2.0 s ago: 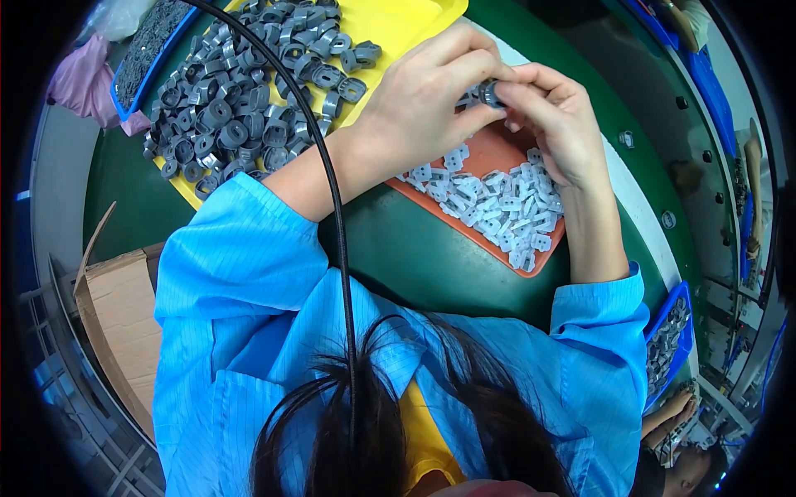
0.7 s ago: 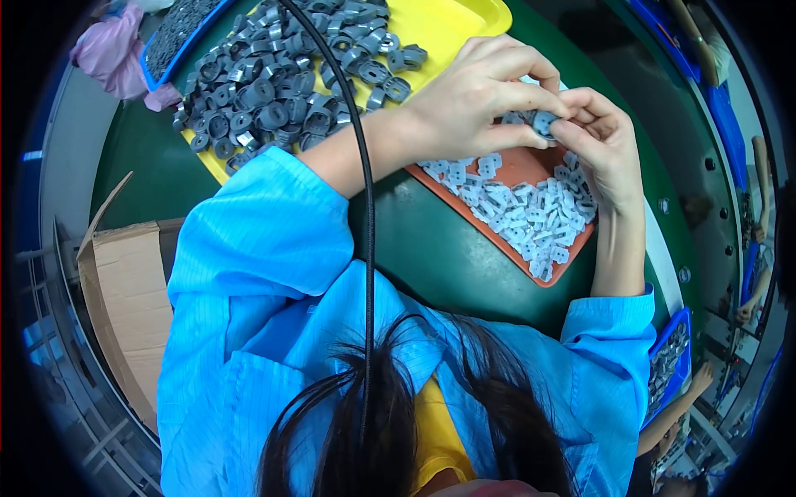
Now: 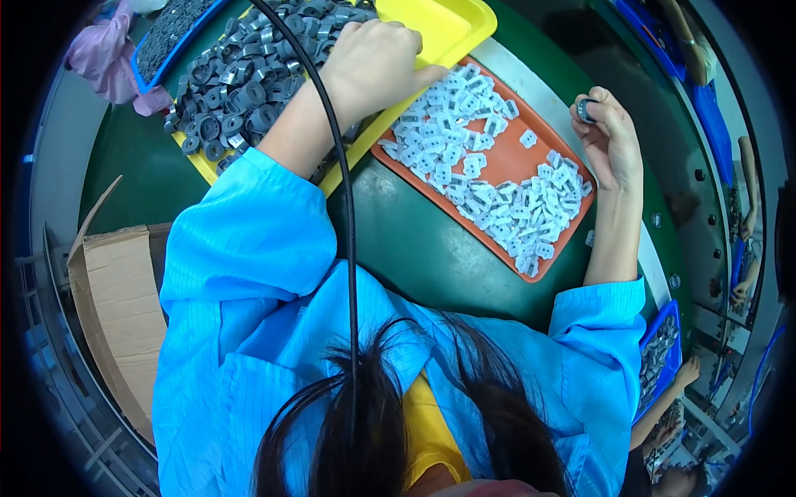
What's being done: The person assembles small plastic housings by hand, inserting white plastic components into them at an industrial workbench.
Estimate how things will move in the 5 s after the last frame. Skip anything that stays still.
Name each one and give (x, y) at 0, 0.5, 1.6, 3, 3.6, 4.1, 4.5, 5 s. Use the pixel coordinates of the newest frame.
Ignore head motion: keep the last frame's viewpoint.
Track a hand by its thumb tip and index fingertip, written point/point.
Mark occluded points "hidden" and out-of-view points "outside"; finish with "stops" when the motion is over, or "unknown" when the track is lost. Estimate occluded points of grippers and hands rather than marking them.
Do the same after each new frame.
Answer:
gray plastic housing: (586, 111) (583, 108) (662, 200) stops
gray plastic housing: hidden hidden (491, 52) (536, 87) (511, 78) (549, 92) (547, 104) (550, 99)
gray plastic housing: hidden hidden (446, 49) (478, 77) (477, 79) (496, 89) (504, 99) (503, 88)
white plastic insert: hidden hidden (500, 94) (636, 170) (514, 79) (508, 90) (509, 102) (524, 96)
left hand: (432, 71)/(409, 47) (401, 68)/(400, 57) (456, 64)/(462, 37) (492, 96)/(495, 67) (504, 103)/(502, 64) (506, 109)/(510, 76) (510, 116)/(519, 82) (512, 124)/(531, 84)
right hand: (587, 104)/(592, 99) (595, 105)/(605, 97) (506, 104)/(506, 99) (641, 175)/(646, 174) (523, 87)/(528, 90) (514, 97)/(512, 93) (521, 99)/(511, 90) (528, 101)/(522, 82)

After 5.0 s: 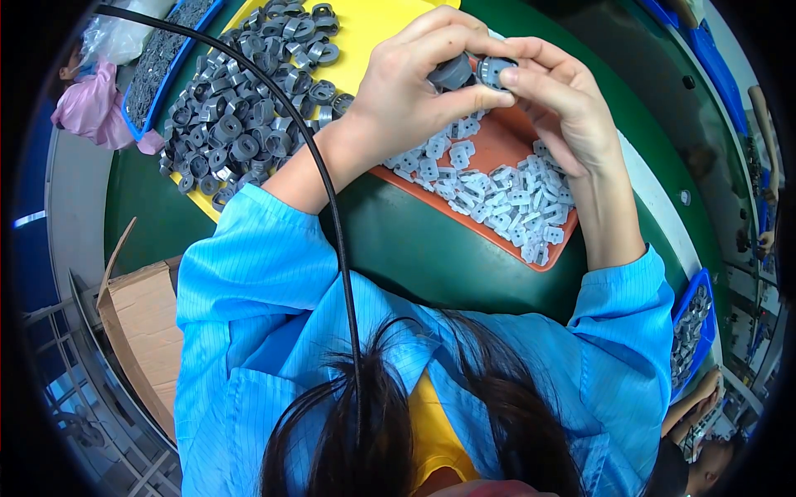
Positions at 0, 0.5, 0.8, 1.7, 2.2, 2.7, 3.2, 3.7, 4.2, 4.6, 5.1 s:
gray plastic housing: (496, 72) (585, 71) (651, 146) stops
gray plastic housing: (450, 71) (417, 36) (435, 49) (488, 69) (494, 84) (491, 85) (588, 67) (646, 142) stops
gray plastic housing: hidden hidden hidden (456, 66) (468, 81) (458, 83) (439, 52) (456, 75) (480, 85) (492, 86) (506, 88)
white plastic insert: hidden hidden hidden (485, 70) (494, 82) (493, 83) hidden hidden hidden hidden hidden
white plastic insert: hidden hidden hidden (483, 138) (483, 138) (483, 138) (483, 138) (481, 146) (480, 85) (488, 86) (500, 88)
left hand: (492, 105)/(501, 57) (439, 38)/(455, 22) (458, 67)/(464, 31) (476, 90)/(480, 47) (493, 104)/(503, 62) (493, 110)/(514, 73) (466, 67)/(472, 50) (468, 92)/(482, 64) (482, 94)/(516, 42) (490, 110)/(540, 59) (505, 110)/(539, 63)
right hand: (502, 77)/(493, 57) (585, 66)/(594, 58) (466, 135)/(470, 117) (497, 74)/(496, 70) (497, 73)/(490, 66) (503, 89)/(496, 69) (590, 63)/(596, 53) (494, 145)/(504, 137) (490, 84)/(487, 84) (500, 87)/(488, 77) (514, 96)/(491, 62)

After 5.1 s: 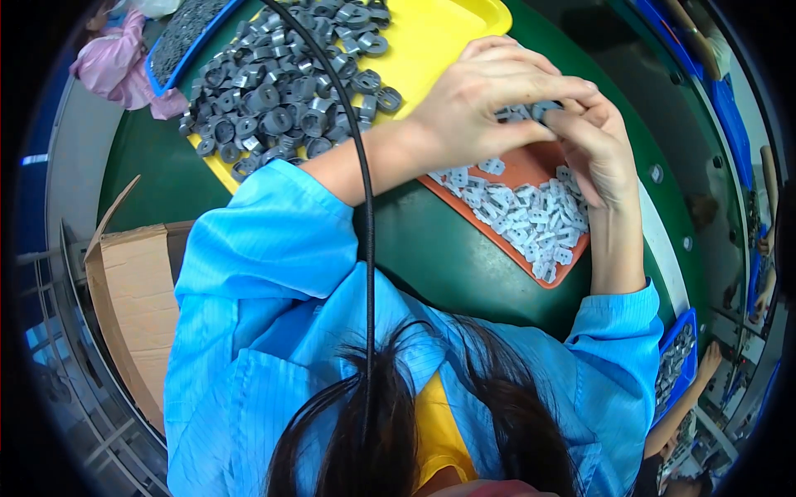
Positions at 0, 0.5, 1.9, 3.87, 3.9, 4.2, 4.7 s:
gray plastic housing: (546, 113) (609, 103) (675, 213) stops
gray plastic housing: hidden hidden (507, 76) (535, 99) (533, 100) (532, 107) (556, 105)
white plastic insert: hidden hidden (540, 87) (535, 98) (533, 98) (531, 107) (551, 98)
left hand: (541, 133)/(582, 97) (401, 12)/outside (514, 113)/(527, 64) (528, 125)/(541, 81) (528, 124)/(540, 83) (524, 124)/(542, 95) (532, 112)/(544, 81)
right hand: (552, 122)/(536, 86) (609, 103)/(611, 94) (550, 92)/(542, 88) (549, 98)/(543, 88) (546, 99)/(540, 88) (539, 110)/(539, 104) (560, 100)/(559, 78)

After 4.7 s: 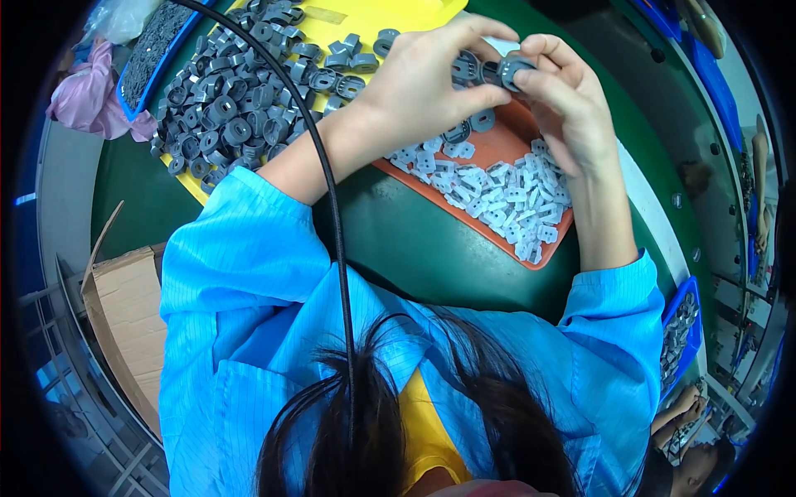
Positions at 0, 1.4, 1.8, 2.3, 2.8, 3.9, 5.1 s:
gray plastic housing: (515, 71) (608, 105) stops
gray plastic housing: (490, 73) (494, 62) (496, 77) (507, 78) (564, 57) hidden hidden
gray plastic housing: (464, 67) (470, 71) (471, 66) (473, 58) (470, 46) (484, 72) (494, 97)
white plastic insert: hidden (498, 62) (502, 68) (507, 75) hidden hidden hidden
white plastic insert: hidden (507, 105) (507, 105) (507, 105) (507, 105) (488, 73) (493, 96)
left hand: (496, 85)/(505, 51) (493, 77)/(490, 49) (493, 87)/(500, 61) (498, 103)/(513, 60) (474, 45)/(489, 32) (489, 93)/(487, 59) (487, 108)/(523, 89)
right hand: (524, 69)/(522, 47) (500, 65)/(502, 65) (507, 67)/(503, 58) (501, 89)/(504, 75) (560, 65)/(563, 50) (495, 81)/(498, 75) (509, 104)/(503, 82)

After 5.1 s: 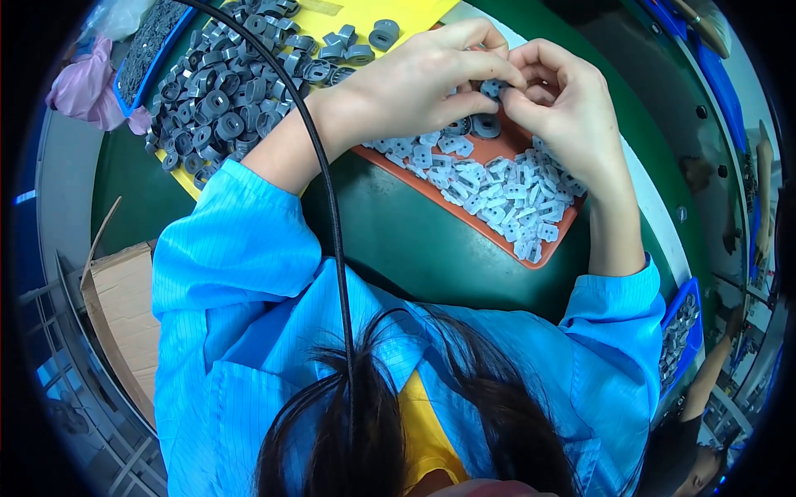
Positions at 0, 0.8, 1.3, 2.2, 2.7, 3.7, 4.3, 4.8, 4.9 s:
gray plastic housing: (494, 89) (686, 214) stops
gray plastic housing: (486, 124) (496, 103) (468, 48) (486, 60) (498, 81) (634, 96) stops
gray plastic housing: (456, 125) (446, 82) (438, 54) (462, 70) (469, 78) (446, 35) (474, 66) (488, 74) (494, 76)
white plastic insert: hidden hidden (455, 130) (490, 62) (498, 82) hidden hidden hidden hidden
left hand: (487, 101)/(524, 82) (488, 109)/(501, 88) (469, 77)/(470, 29) (483, 76)/(485, 44) (485, 91)/(503, 63) (468, 60)/(478, 32) (483, 82)/(503, 28) (482, 102)/(497, 69) (486, 99)/(502, 67)
right hand: (510, 97)/(504, 74) (585, 54)/(590, 49) (471, 132)/(482, 134) (497, 70)/(507, 62) (507, 82)/(502, 74) (559, 56)/(561, 48) (502, 85)/(508, 76) (505, 75)/(515, 61) (505, 77)/(508, 61)

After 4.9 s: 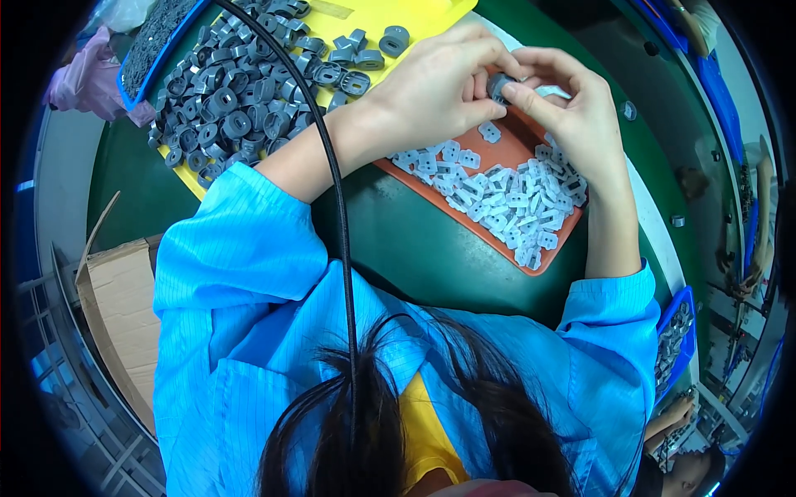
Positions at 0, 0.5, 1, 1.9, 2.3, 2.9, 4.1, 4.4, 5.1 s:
gray plastic housing: (501, 88) (505, 114) (539, 105) (592, 101) stops
gray plastic housing: hidden hidden hidden (479, 43) (466, 52) (488, 61) (504, 102) (519, 73) (620, 89)
gray plastic housing: hidden hidden hidden (463, 29) (467, 42) (471, 60) (484, 92) (492, 68) (443, 38)
white plastic insert: (504, 88) (503, 116) hidden hidden hidden hidden hidden hidden hidden
white plastic insert: hidden hidden hidden (489, 133) (482, 128) (504, 84) (505, 102) (518, 73) hidden
left hand: (491, 110)/(509, 79) (481, 129)/(510, 96) (502, 108)/(536, 69) (455, 4)/(489, 23) (473, 56)/(481, 44) (481, 89)/(490, 55) (493, 122)/(516, 89) (506, 98)/(531, 63) (474, 57)/(478, 34)
right hand: (511, 89)/(514, 74) (506, 118)/(507, 108) (546, 101)/(546, 87) (507, 131)/(502, 117) (488, 133)/(491, 118) (512, 95)/(518, 95) (507, 104)/(508, 94) (520, 80)/(520, 60) (621, 88)/(627, 87)

